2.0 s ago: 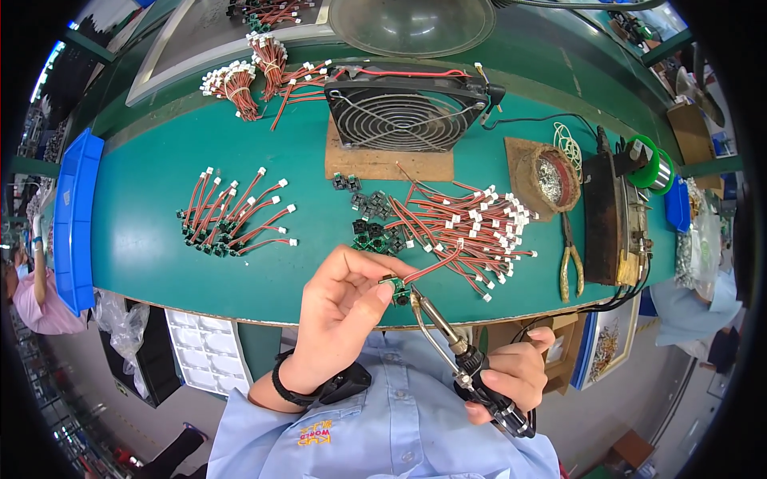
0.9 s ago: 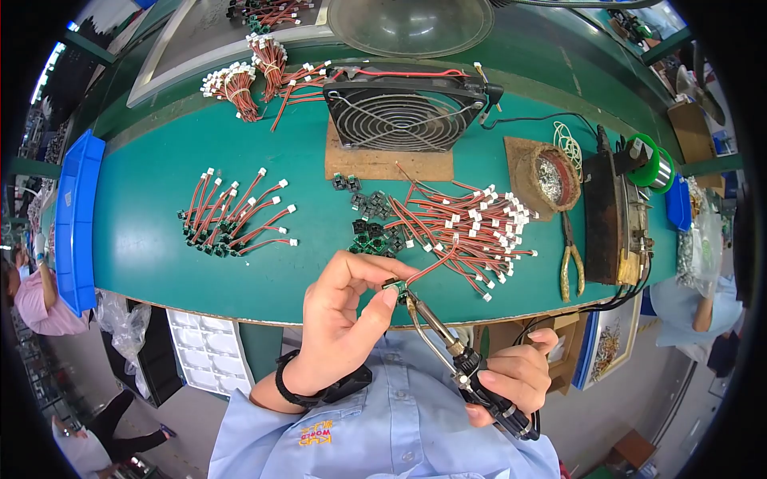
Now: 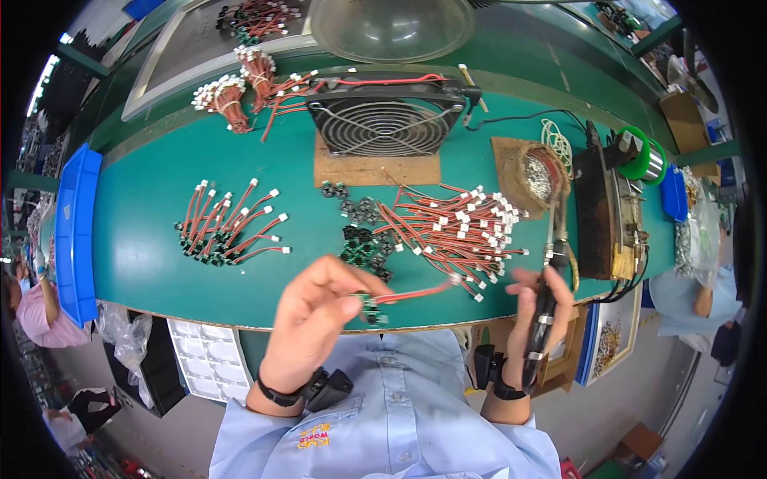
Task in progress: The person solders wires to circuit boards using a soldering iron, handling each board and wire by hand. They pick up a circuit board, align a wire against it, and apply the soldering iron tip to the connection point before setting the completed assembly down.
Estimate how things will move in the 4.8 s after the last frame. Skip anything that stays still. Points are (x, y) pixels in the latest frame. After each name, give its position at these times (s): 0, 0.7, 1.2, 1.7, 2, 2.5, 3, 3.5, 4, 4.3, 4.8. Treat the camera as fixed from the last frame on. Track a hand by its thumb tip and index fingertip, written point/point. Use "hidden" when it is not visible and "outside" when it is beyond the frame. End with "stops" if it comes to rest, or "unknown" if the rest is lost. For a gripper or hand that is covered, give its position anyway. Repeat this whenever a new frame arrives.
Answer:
black soldering iron: (551, 281) (478, 249) (504, 272) (495, 280) (493, 285) (485, 292) (477, 294) (465, 294) stops
small green circuit board with wire: (369, 309) (323, 302) (380, 305) (406, 318) (406, 326) (403, 331) (399, 327) (390, 329) stops
red-black wire with white connector: hidden hidden (445, 292) (437, 324) (432, 333) (429, 349) (433, 349) (424, 356) stops
left hand: (356, 303)/(356, 295) (311, 302)/(306, 291) (370, 309)/(368, 293) (395, 324)/(392, 301) (397, 334)/(399, 302) (395, 326)/(402, 307) (384, 323)/(402, 302) (377, 321)/(392, 304) stops
right hand: (522, 289)/(542, 270) (448, 274)/(453, 264) (446, 298)/(488, 276) (433, 330)/(483, 300) (432, 339)/(481, 312) (420, 349)/(468, 327) (415, 350)/(461, 329) (401, 359)/(444, 332) (404, 358)/(442, 336) stops

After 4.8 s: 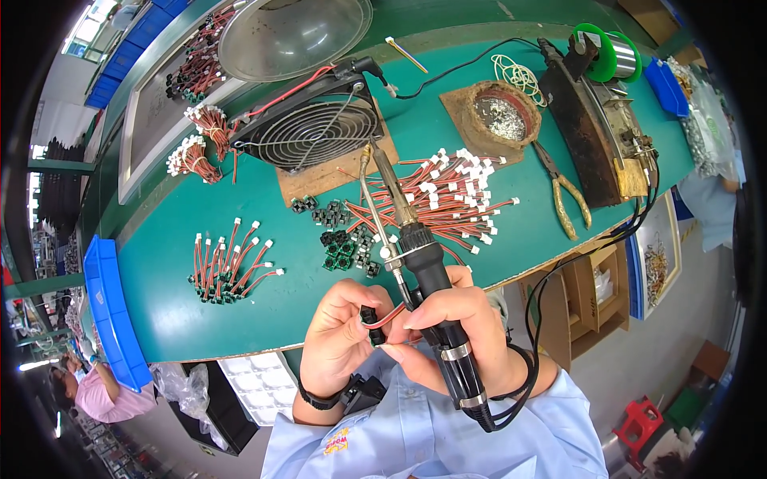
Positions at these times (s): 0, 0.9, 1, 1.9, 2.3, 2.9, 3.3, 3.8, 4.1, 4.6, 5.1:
black soldering iron: (429, 271) (426, 274) (424, 273) (420, 276) (419, 276) (487, 249) (462, 328) (450, 332) (451, 331) (452, 335) (453, 338)
small green circuit board with wire: (373, 326) (375, 331) (375, 332) (374, 333) (381, 334) (374, 303) (337, 271) (343, 271) (343, 271) stops
red-black wire with white connector: (406, 342) (405, 346) (405, 346) (407, 345) (410, 343) (387, 265) (332, 241) (340, 242) stops
left hand: (359, 317)/(372, 299) (361, 325)/(369, 303) (360, 325)/(370, 303) (362, 330)/(378, 315) (369, 334)/(380, 318) (369, 309)/(361, 300) (330, 276)/(322, 274) (340, 277)/(327, 277) stops
right hand: (394, 348)/(409, 322) (394, 350)/(411, 317) (397, 350)/(406, 317) (396, 353)/(410, 320) (408, 348)/(404, 318) (429, 306)/(457, 256) (450, 375)/(472, 322) (447, 370)/(450, 343) (448, 369)/(453, 341) unknown

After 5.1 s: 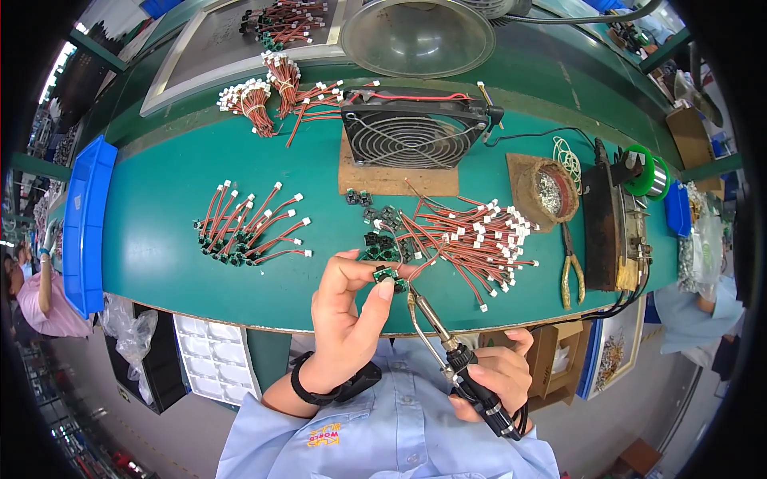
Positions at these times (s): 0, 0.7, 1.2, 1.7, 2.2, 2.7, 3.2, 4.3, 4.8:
black soldering iron: (463, 362) (467, 366) (470, 369) (556, 327) (562, 292) (557, 301) (509, 275) (495, 290) (486, 303)
small green circuit board with wire: (389, 279) (397, 285) (400, 289) (392, 290) (397, 313) (398, 328) (242, 271) (246, 256) (246, 256)
red-black wire with white connector: (399, 251) (406, 253) (407, 255) (414, 265) (433, 291) (437, 298) (270, 257) (276, 246) (276, 246)
red-black wire with white connector: hidden hidden hidden hidden hidden hidden hidden (457, 313) (449, 331)
left hand: (389, 284)/(379, 277) (392, 290)/(377, 283) (396, 293)/(380, 288) (385, 288)/(376, 283) (384, 300)/(381, 301) (389, 322)/(376, 311) (233, 268)/(236, 267) (426, 315)/(430, 298) (428, 330)/(427, 329)

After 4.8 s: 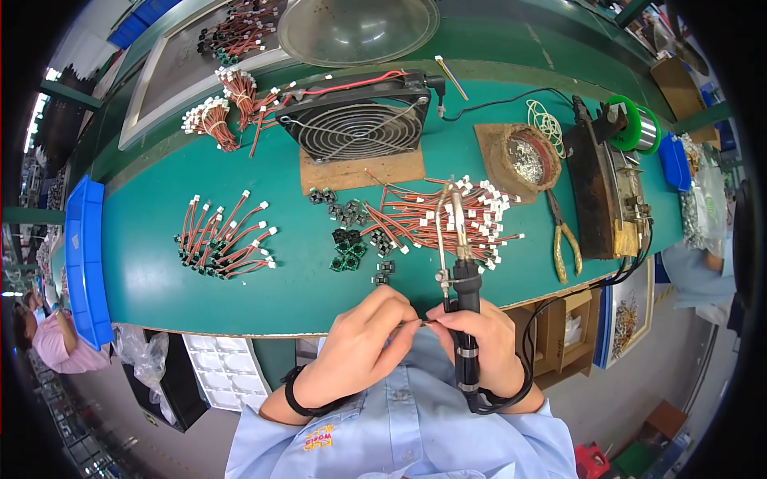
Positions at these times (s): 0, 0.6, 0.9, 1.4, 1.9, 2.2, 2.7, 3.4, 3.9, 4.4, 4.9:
black soldering iron: (466, 287) (493, 281) (500, 281) (494, 277) (481, 286) (474, 282) (493, 283) (440, 292) stops
small green circuit board: hidden hidden hidden (314, 271) (341, 290) (360, 303) (394, 325) (384, 352) (380, 351) (384, 349) (387, 351)
red-black wire with white connector: (429, 321) (454, 299) (457, 301) (460, 296) (451, 309) (445, 318) (433, 334) (406, 354) (406, 354) (412, 354) (414, 354)
left hand: (408, 321)/(406, 321) (324, 250)/(318, 243) (325, 193)/(306, 181) (312, 280)/(322, 258) (335, 298)/(334, 283) (329, 308)/(331, 288) (388, 327)/(388, 303) (371, 348)/(389, 327) (368, 345)/(380, 326) (374, 346)/(386, 326) (374, 352)/(385, 334)
right hand: (434, 331)/(445, 318) (451, 308)/(468, 300) (453, 315)/(474, 301) (459, 314)/(479, 301) (458, 313)/(471, 304) (453, 309)/(467, 306) (437, 331)/(481, 311) (395, 351)/(428, 332) (390, 353)/(426, 338) (394, 355)/(429, 337) (401, 357)/(431, 337)

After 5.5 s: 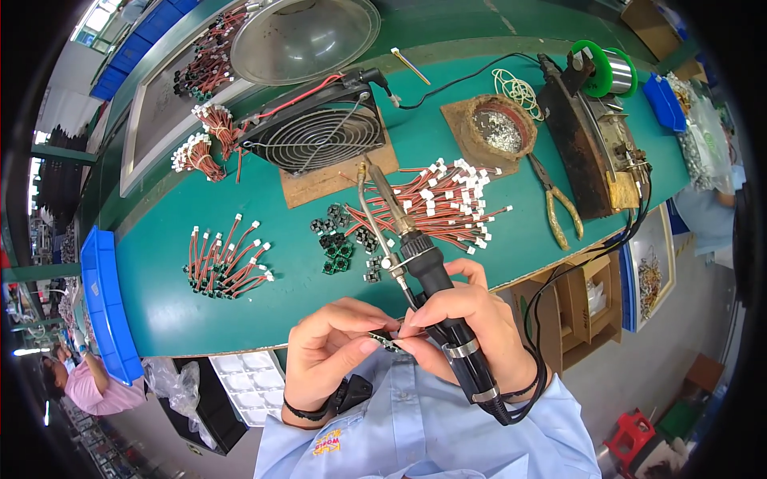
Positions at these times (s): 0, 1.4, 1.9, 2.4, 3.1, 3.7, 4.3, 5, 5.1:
black soldering iron: (430, 273) (455, 338) (457, 338) (457, 342) (462, 344) (461, 344) (507, 325) (543, 214) (524, 224)
small green circuit board: (387, 342) hidden (367, 284) (364, 285) (368, 289) (369, 290) (355, 291) (303, 356) (274, 352)
red-black wire with white connector: (409, 336) hidden (390, 259) (388, 259) (394, 262) (394, 262) (375, 261) (334, 315) (299, 312)
right hand: (406, 339)/(414, 320) (452, 376)/(459, 346) (455, 373)/(459, 348) (454, 375)/(457, 356) (457, 377)/(463, 359) (458, 379)/(462, 358) (488, 353)/(511, 321) (520, 228)/(528, 202) (502, 241)/(510, 223)

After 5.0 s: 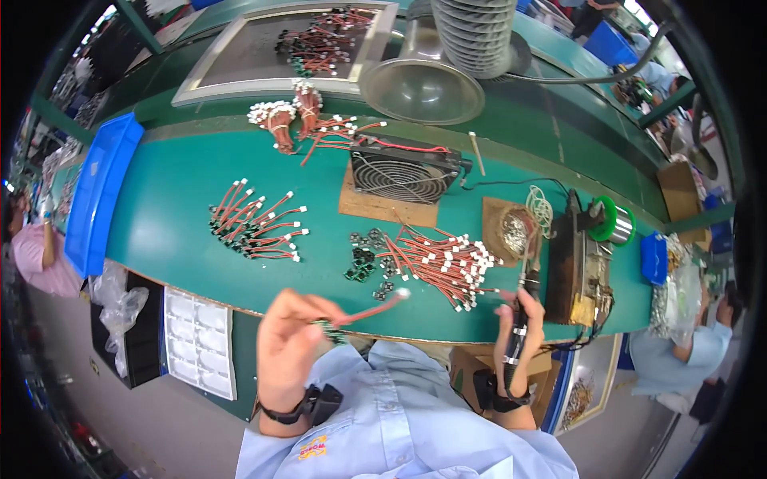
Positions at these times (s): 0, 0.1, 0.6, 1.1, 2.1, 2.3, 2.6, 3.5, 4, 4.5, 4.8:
black soldering iron: (524, 305) (508, 307) (468, 280) (492, 284) (476, 288) (456, 283) (447, 276) stops
small green circuit board: (332, 332) (301, 319) (277, 309) (281, 365) (412, 308) (399, 307) (392, 302) stops
red-black wire with white connector: (373, 310) (340, 297) (316, 296) (303, 345) (434, 309) (415, 307) (406, 302) stops
red-black wire with white connector: hidden hidden hidden (447, 294) (427, 328) (411, 326) (405, 320) (411, 316) stops
left hand: (321, 330)/(321, 320) (295, 320)/(294, 311) (263, 303)/(263, 294) (271, 359)/(269, 355) (404, 303)/(417, 285) (389, 298)/(405, 285) (382, 290)/(400, 281) (382, 287)/(394, 279) (384, 289)/(394, 278) stops
right hand: (503, 308)/(517, 292) (487, 312)/(500, 301) (452, 294)/(456, 283) (467, 280)/(476, 283) (428, 331)/(467, 316) (411, 329)/(447, 311) (400, 324)/(437, 304) (402, 321)/(436, 302) (404, 323)/(437, 299) stops

